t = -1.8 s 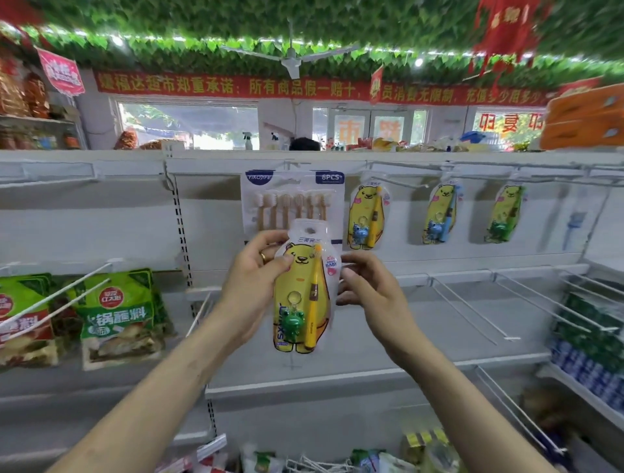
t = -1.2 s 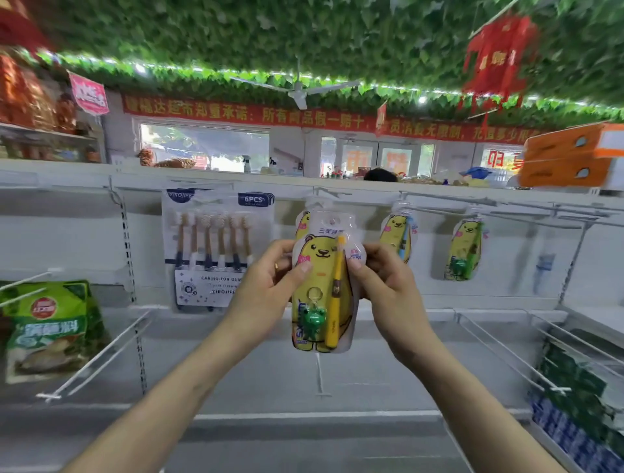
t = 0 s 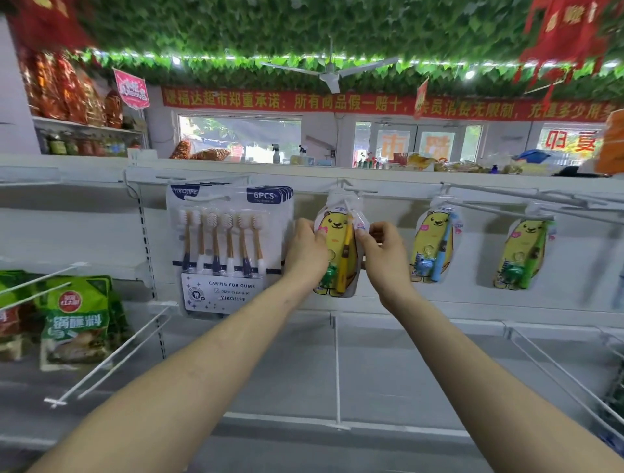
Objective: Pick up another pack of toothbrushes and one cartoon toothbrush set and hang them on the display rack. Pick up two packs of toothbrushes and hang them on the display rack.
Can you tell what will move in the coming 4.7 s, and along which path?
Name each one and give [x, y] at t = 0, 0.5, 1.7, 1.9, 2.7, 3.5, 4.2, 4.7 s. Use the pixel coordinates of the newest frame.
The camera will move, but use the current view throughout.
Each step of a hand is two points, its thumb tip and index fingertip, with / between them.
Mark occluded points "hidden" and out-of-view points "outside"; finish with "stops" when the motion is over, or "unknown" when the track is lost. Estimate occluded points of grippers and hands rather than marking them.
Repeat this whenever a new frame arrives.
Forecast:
left hand: [316, 228]/[318, 230] [320, 226]/[320, 229] outside outside unknown

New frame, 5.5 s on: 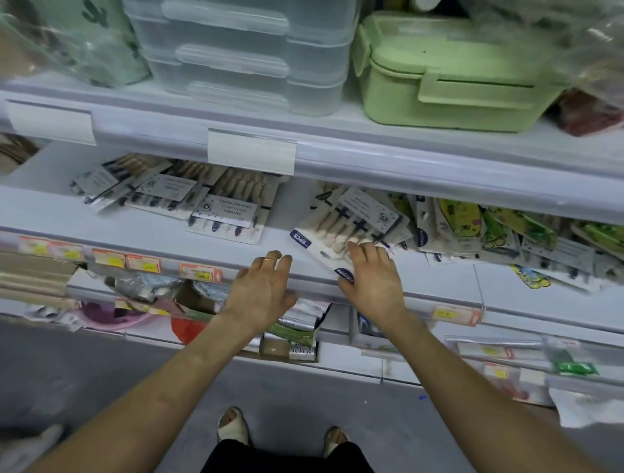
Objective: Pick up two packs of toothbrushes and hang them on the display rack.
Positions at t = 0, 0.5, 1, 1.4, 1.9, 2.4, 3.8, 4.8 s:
white six-pack of toothbrushes: [346, 226] [338, 235] [321, 243] [303, 267] [310, 256] [278, 275] [234, 274] [493, 356]
white six-pack of toothbrushes: hidden [384, 215] [384, 215] [384, 215] [384, 215] [384, 215] [344, 228] outside
left hand: [296, 291]/[286, 259] [318, 270]/[310, 274] [275, 261]/[283, 256] [251, 239]/[264, 239] [259, 241]/[260, 242] [266, 301]/[252, 276] [216, 290]/[211, 270] [507, 388]/[493, 347]
right hand: [344, 282]/[354, 250] [323, 283]/[343, 258] [351, 244]/[363, 218] [330, 262]/[334, 235] [339, 262]/[337, 245] [360, 252]/[357, 251] [370, 249]/[385, 239] outside

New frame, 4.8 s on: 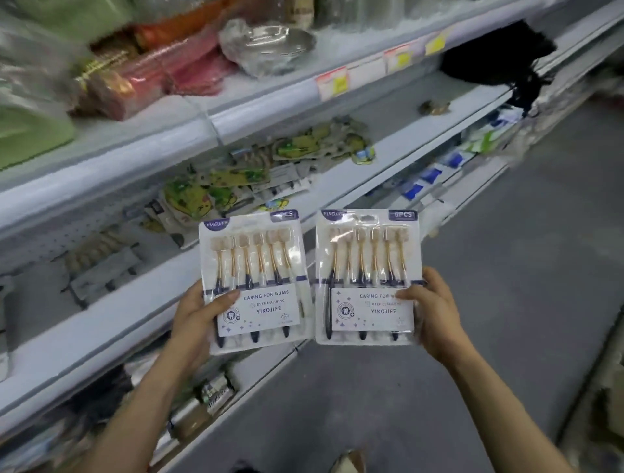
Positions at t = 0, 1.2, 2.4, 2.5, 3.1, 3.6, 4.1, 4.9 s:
white six-pack of toothbrushes: [255, 280] [595, 117] outside outside outside outside outside outside
white six-pack of toothbrushes: [369, 277] outside outside outside outside outside outside outside
left hand: [240, 298]/[233, 278] [583, 114]/[576, 110] outside outside outside outside outside outside
right hand: [399, 297]/[399, 275] outside outside outside outside outside outside outside

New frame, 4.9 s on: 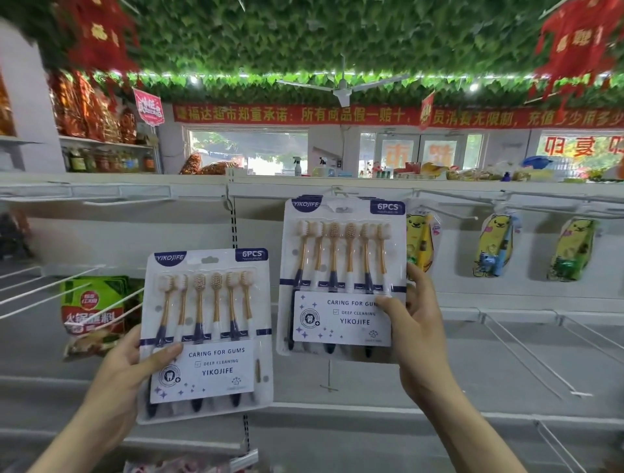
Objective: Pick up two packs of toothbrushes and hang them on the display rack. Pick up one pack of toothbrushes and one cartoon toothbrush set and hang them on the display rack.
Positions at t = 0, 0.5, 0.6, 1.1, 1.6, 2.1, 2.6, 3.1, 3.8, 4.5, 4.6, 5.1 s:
white six-pack of toothbrushes: [205, 335] [193, 336] [193, 336] [227, 332] [339, 294] [344, 278] [340, 267] [340, 258] [332, 256] hidden hidden hidden
white six-pack of toothbrushes: [342, 278] [339, 264] [338, 262] [340, 200] [340, 200] [340, 200] [340, 200] hidden hidden hidden hidden hidden
left hand: [181, 369]/[180, 323] [165, 353]/[166, 320] [164, 355]/[165, 321] [212, 351]/[202, 319] [317, 306]/[286, 263] [326, 294]/[285, 237] [322, 282]/[287, 235] [309, 282]/[283, 234] [374, 400]/[357, 343] outside outside unknown
right hand: [382, 296]/[401, 261] [369, 281]/[389, 252] [369, 280]/[387, 252] [402, 295]/[411, 273] [357, 304]/[412, 247] [364, 292]/[417, 232] [358, 281]/[400, 228] [361, 281]/[401, 229] [449, 408]/[456, 346] outside outside unknown

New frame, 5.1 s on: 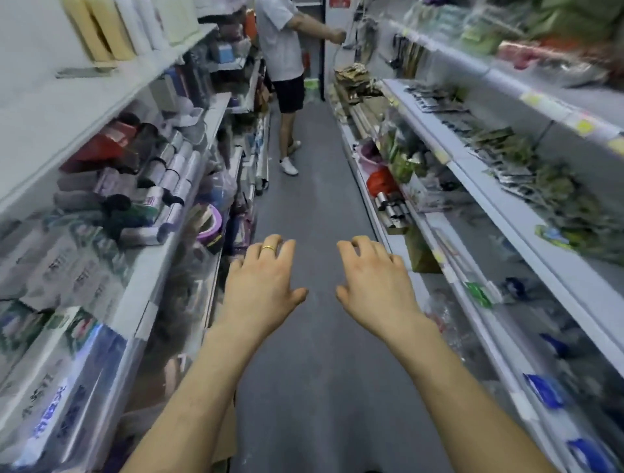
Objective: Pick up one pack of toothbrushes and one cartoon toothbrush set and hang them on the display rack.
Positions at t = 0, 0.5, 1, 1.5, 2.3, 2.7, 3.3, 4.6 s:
white six-pack of toothbrushes: [460, 126] [460, 126] [460, 126] [460, 126] [460, 126] [460, 126] [460, 126] [449, 133]
cartoon toothbrush set with green brush: hidden [492, 135] [492, 135] [492, 135] [492, 135] [492, 135] [491, 135] [461, 125]
left hand: [311, 289]/[292, 240] [332, 188]/[326, 163] [335, 140]/[334, 122] [369, 114]/[375, 103] [415, 115]/[424, 110] [426, 120]/[433, 118] [448, 123]/[454, 118] [439, 131]/[441, 125]
right hand: [340, 283]/[341, 245] [349, 181]/[353, 161] [350, 137]/[355, 124] [385, 121]/[398, 111] [450, 129]/[463, 131] [465, 134]/[470, 140] [477, 142]/[482, 146] [474, 121]/[472, 123]

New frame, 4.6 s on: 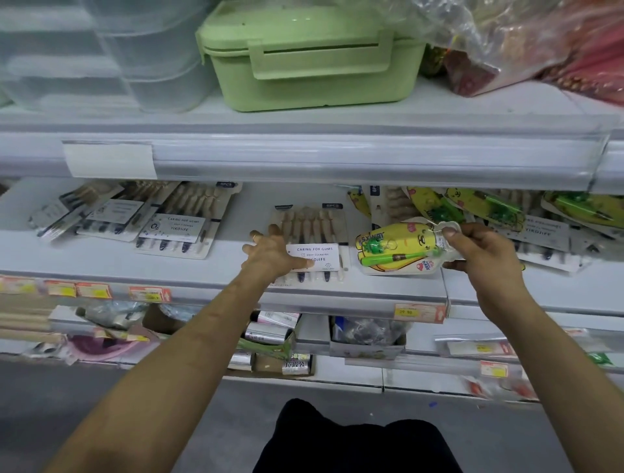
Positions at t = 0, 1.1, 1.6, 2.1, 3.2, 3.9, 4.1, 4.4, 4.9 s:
white six-pack of toothbrushes: [310, 244] [299, 240] [301, 241] [515, 311] hidden hidden hidden hidden hidden
cartoon toothbrush set with green brush: [405, 248] [379, 245] [436, 251] outside hidden hidden hidden hidden hidden
left hand: [311, 265]/[274, 244] [283, 246]/[264, 223] [284, 245]/[262, 215] [504, 330]/[493, 305] unknown
right hand: [447, 230]/[443, 234] [378, 258]/[386, 231] [435, 256]/[448, 239] outside unknown

